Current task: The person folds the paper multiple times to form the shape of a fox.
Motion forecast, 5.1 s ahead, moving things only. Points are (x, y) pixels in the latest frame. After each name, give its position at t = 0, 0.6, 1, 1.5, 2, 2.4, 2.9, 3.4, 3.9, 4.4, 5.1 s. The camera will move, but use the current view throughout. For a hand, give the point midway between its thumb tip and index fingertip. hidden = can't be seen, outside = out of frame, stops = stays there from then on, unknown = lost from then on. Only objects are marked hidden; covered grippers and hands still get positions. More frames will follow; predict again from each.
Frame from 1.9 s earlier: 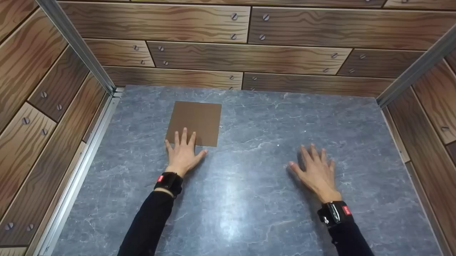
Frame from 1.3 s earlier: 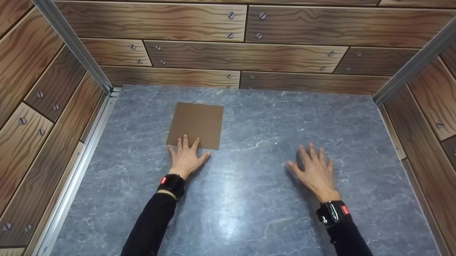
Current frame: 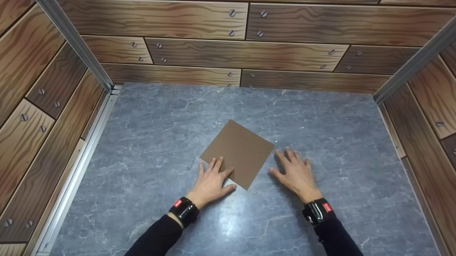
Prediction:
brown paper sheet: (238, 153) (244, 158) (250, 162) (255, 167) (254, 167) (253, 167) (254, 167) (254, 168) (254, 167) (254, 169) (254, 172)
right hand: (279, 162) (267, 166) (273, 171) (277, 177) (269, 155) (259, 141) (256, 140) (254, 145) (261, 136) (266, 145) (269, 158)

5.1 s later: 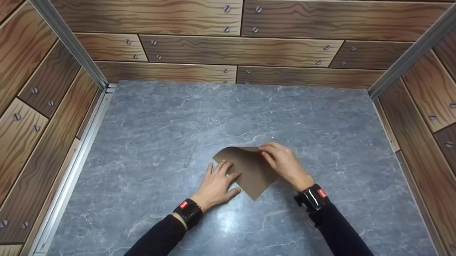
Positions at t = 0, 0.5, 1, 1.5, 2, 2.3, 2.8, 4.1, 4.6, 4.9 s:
right hand: (265, 154) (264, 168) (263, 174) (261, 176) (262, 181) (265, 182) (265, 185) (258, 181) stops

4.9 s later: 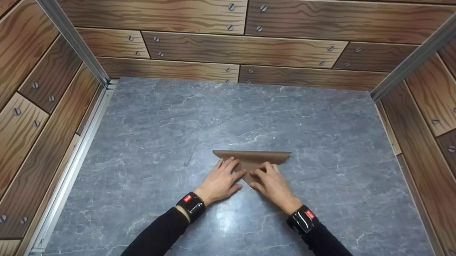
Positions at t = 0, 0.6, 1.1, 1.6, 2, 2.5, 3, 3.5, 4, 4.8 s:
left hand: (250, 180) (248, 174) (247, 173) (245, 169) (238, 164) (232, 162) (245, 170) stops
right hand: (257, 181) (256, 181) (257, 180) (256, 180) (256, 181) (257, 180) (257, 180) (257, 180) (256, 176) (247, 155)

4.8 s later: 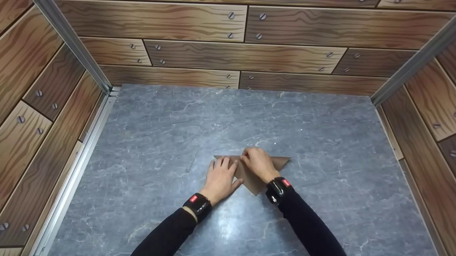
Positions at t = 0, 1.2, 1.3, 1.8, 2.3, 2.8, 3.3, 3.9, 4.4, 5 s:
right hand: (248, 160) (259, 159) (262, 159) (276, 159) (291, 160) (301, 161) (264, 157) (257, 159) (268, 159) (290, 160)

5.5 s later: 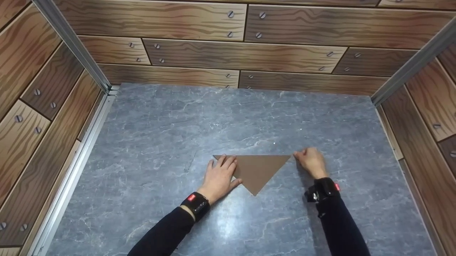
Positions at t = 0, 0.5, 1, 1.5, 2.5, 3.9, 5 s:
left hand: (246, 173) (248, 171) (262, 173) (255, 173) (233, 170) (240, 156) (253, 160)
right hand: (303, 160) (267, 160) (268, 160) (268, 160) (266, 161) (264, 159) (259, 160)

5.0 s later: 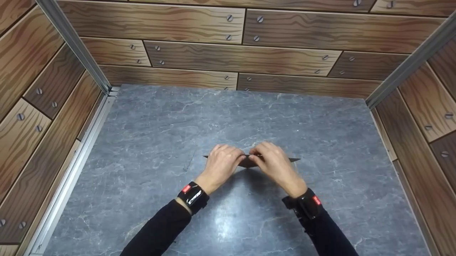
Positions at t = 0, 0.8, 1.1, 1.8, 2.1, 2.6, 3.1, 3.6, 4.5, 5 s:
brown paper sheet: (248, 161) (250, 164) (249, 162) (243, 162) (242, 161) (238, 161) (243, 165) (246, 166) (249, 165) (250, 166)
left hand: (250, 159) (251, 159) (249, 158) (242, 156) (240, 156) (237, 157) (245, 160) (251, 159) (253, 161) (252, 162)
right hand: (257, 159) (262, 159) (269, 159) (281, 159) (286, 159) (290, 152) (258, 159) (258, 161) (261, 161) (263, 162)

